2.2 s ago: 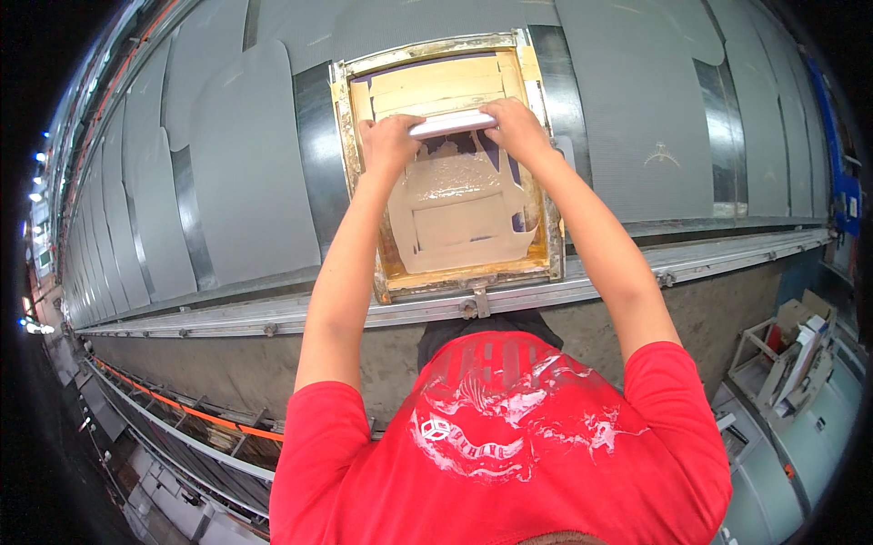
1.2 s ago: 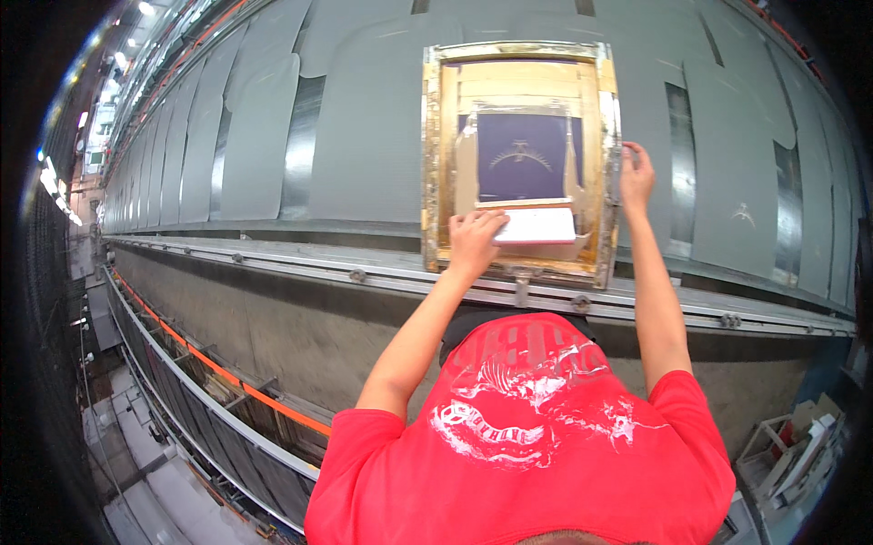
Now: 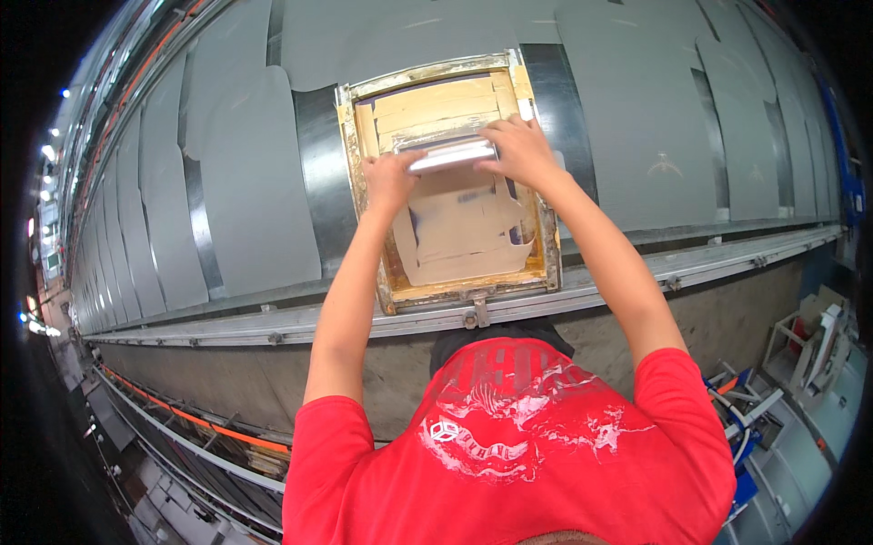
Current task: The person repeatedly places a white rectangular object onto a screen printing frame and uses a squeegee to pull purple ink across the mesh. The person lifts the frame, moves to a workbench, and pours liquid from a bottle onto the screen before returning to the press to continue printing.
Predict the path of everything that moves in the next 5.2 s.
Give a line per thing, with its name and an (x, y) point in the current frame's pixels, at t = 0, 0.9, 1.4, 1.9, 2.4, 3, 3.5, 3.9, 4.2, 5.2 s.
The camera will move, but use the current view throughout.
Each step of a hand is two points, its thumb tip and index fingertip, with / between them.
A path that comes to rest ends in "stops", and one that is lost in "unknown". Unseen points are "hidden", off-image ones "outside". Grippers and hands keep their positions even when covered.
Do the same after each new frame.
wooden screen printing frame: (449, 183) (449, 183) (451, 176) (342, 194) (296, 213) (301, 215) (301, 215) (301, 215) (301, 215) (225, 239)
white squeegee: (449, 155) (453, 163) (463, 233) (368, 259) (315, 290) (295, 187) (312, 243) (310, 205) (316, 262) (237, 294)
left hand: (410, 177)/(422, 159) (412, 179)/(425, 164) (433, 252)/(441, 234) (352, 280)/(350, 262) (298, 308)/(298, 290) (277, 207)/(285, 189) (288, 253)/(295, 237) (284, 219)/(294, 205) (297, 274)/(300, 258) (226, 309)/(225, 294)
right hand: (483, 161)/(484, 136) (488, 175)/(484, 156) (549, 156)/(557, 144) (438, 150)/(441, 145) (370, 178)/(373, 173) (316, 194)/(317, 169) (339, 240)/(329, 223) (337, 214)/(329, 195) (358, 227)/(367, 206) (258, 212)/(265, 206)

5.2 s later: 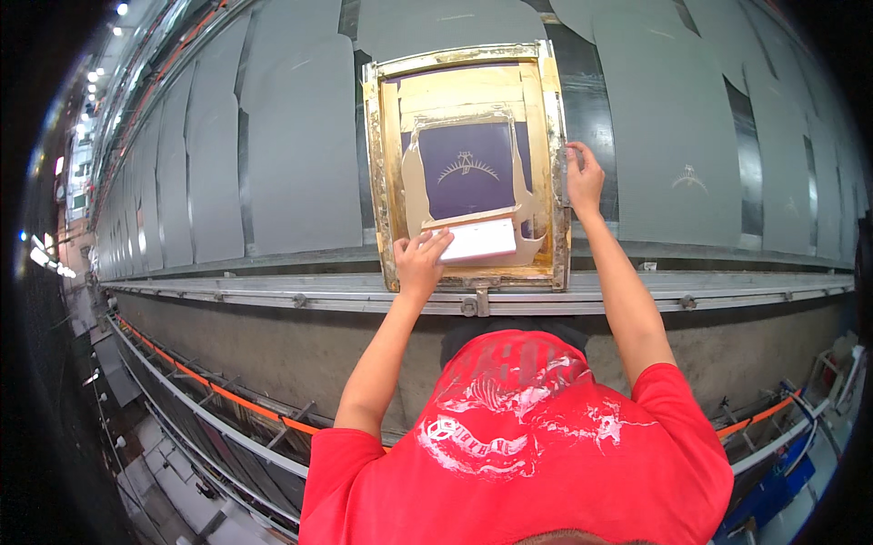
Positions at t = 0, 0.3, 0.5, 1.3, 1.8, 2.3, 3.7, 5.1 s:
wooden screen printing frame: (467, 165) (469, 168) (466, 169) (466, 169) (466, 169) (448, 163) (333, 184) (359, 177)
white squeegee: (471, 240) (472, 264) (471, 191) (475, 151) (476, 219) (459, 226) (332, 159) (352, 233)
left hand: (436, 258)/(451, 237) (439, 271)/(453, 254) (434, 205)/(448, 190) (434, 167)/(448, 150) (439, 227)/(452, 212) (427, 246)/(432, 224) (312, 172)/(320, 161) (335, 247)/(338, 232)
right hand: (570, 149)/(571, 146) (573, 152)/(574, 147) (553, 153)/(565, 137) (509, 165)/(505, 143) (515, 219)/(520, 195) (549, 130)/(551, 127) (354, 169)/(354, 149) (434, 144)/(441, 139)

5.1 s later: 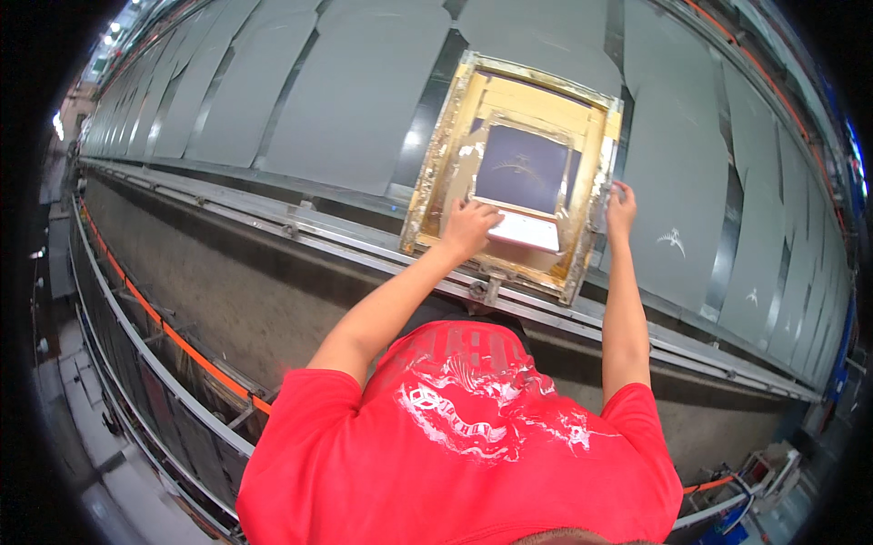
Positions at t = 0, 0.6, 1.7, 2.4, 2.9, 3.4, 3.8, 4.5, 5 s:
wooden screen printing frame: (518, 173) (502, 163) (505, 168) (505, 168) (498, 166) (381, 124) (368, 124) stops
white squeegee: (516, 228) (494, 225) (504, 195) (503, 197) (493, 220) (372, 185) (341, 188) (376, 98) (366, 128)
left hand: (483, 232)/(499, 218) (464, 233)/(480, 220) (470, 188)/(488, 180) (469, 189)/(484, 184) (463, 221)/(478, 211) (342, 191)/(355, 179) (313, 192)/(325, 179) (348, 103)/(361, 95) (337, 128)/(351, 121)
right hand: (612, 187)/(614, 184) (589, 185)/(588, 181) (529, 216)/(532, 195) (527, 219)/(529, 201) (589, 181)/(590, 178) (475, 134)/(479, 130) (453, 127)/(459, 123) (394, 111)/(399, 96) (388, 142)/(388, 124)

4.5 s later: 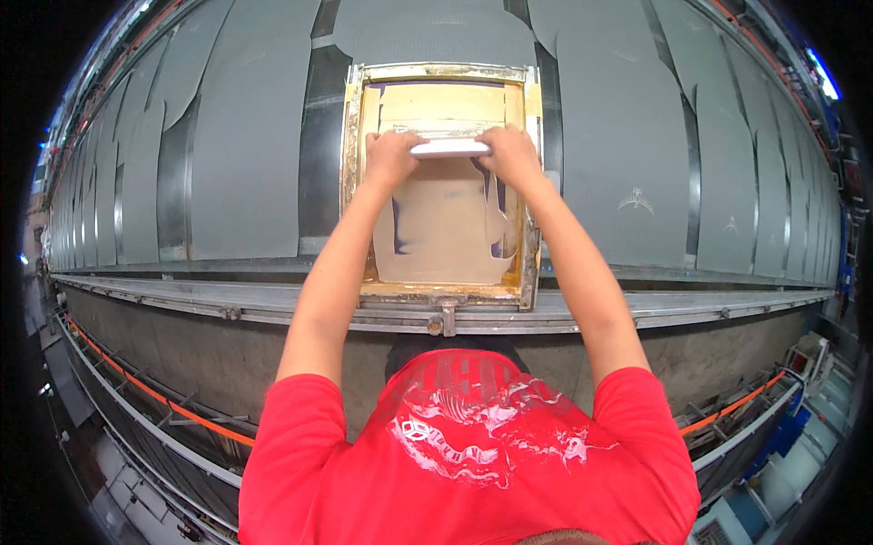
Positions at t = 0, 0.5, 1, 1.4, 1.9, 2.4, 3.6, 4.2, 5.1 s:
wooden screen printing frame: (441, 183) (441, 183) (441, 183) (444, 182) (315, 185) (305, 195) (300, 194) (300, 194) (194, 207)
white squeegee: (447, 147) (450, 191) (453, 229) (453, 245) (316, 246) (303, 283) (298, 174) (301, 242) (196, 252)
left hand: (408, 161)/(422, 146) (407, 197)/(424, 185) (413, 234)/(428, 221) (421, 258)/(432, 240) (307, 262)/(309, 244) (283, 295)/(286, 276) (275, 187)/(283, 173) (280, 248)/(286, 235) (187, 264)/(186, 250)
right hand: (479, 162)/(477, 140) (486, 203)/(480, 182) (486, 243)/(483, 223) (551, 166)/(552, 163) (413, 154)/(416, 151) (385, 168)/(389, 165) (321, 186)/(317, 167) (326, 247)/(331, 224) (228, 184)/(232, 179)

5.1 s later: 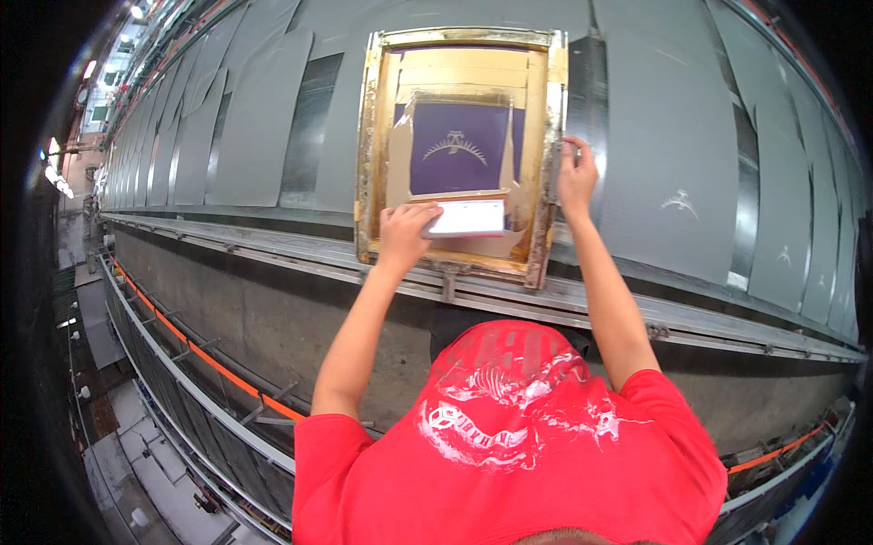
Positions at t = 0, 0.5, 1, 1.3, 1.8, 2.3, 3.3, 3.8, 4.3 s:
wooden screen printing frame: (460, 151) (427, 158) (427, 156) (427, 156) (427, 156) (427, 156) (421, 155) (428, 170) (422, 158)
white squeegee: (460, 218) (415, 229) (428, 183) (434, 125) (426, 174) (434, 185) (428, 217) (419, 253) (430, 174)
left hand: (427, 232)/(439, 211) (387, 245)/(399, 224) (396, 200)/(409, 179) (400, 138)/(413, 123) (393, 181)/(407, 165) (402, 188)/(416, 177) (400, 227)/(411, 211) (392, 261)/(404, 243) (397, 190)/(411, 170)
right hand: (567, 144)/(565, 140) (526, 142)/(528, 138) (521, 154)/(531, 143) (460, 139)/(460, 120) (458, 191)/(452, 166) (466, 205)/(463, 181) (521, 143)/(522, 140) (530, 158)/(530, 155) (480, 163)/(495, 143)

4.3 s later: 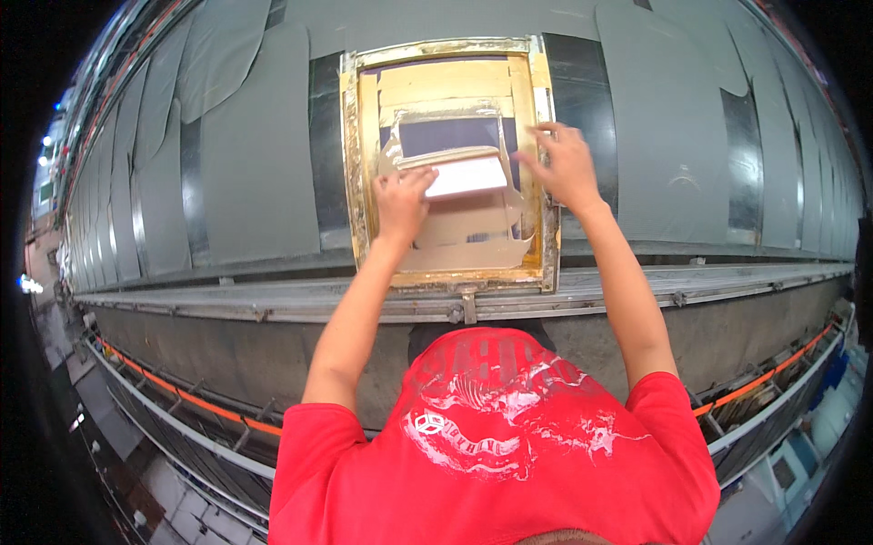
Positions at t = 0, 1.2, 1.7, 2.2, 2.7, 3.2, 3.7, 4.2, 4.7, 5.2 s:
wooden screen printing frame: (449, 163) (449, 163) (454, 153) (306, 173) (285, 183) (278, 184) (278, 184) (278, 184) (278, 184) (263, 183)
white squeegee: (458, 176) (467, 182) (467, 217) (318, 234) (287, 257) (288, 198) (282, 202) (280, 153) (290, 230) (272, 238)
left hand: (421, 200)/(436, 175) (422, 190)/(441, 176) (434, 230)/(445, 211) (300, 250)/(301, 232) (273, 271)/(273, 252) (268, 215)/(273, 197) (266, 215)/(272, 201) (261, 169)/(269, 156) (271, 244)/(274, 230) (260, 254)/(258, 237)
right hand: (522, 157)/(532, 132) (507, 196)/(499, 173) (568, 129)/(571, 124) (394, 135)/(400, 131) (355, 148)/(360, 142) (329, 156)/(341, 139) (304, 213)/(297, 194) (302, 160)/(296, 145) (330, 197)/(344, 175) (320, 138)/(330, 134)

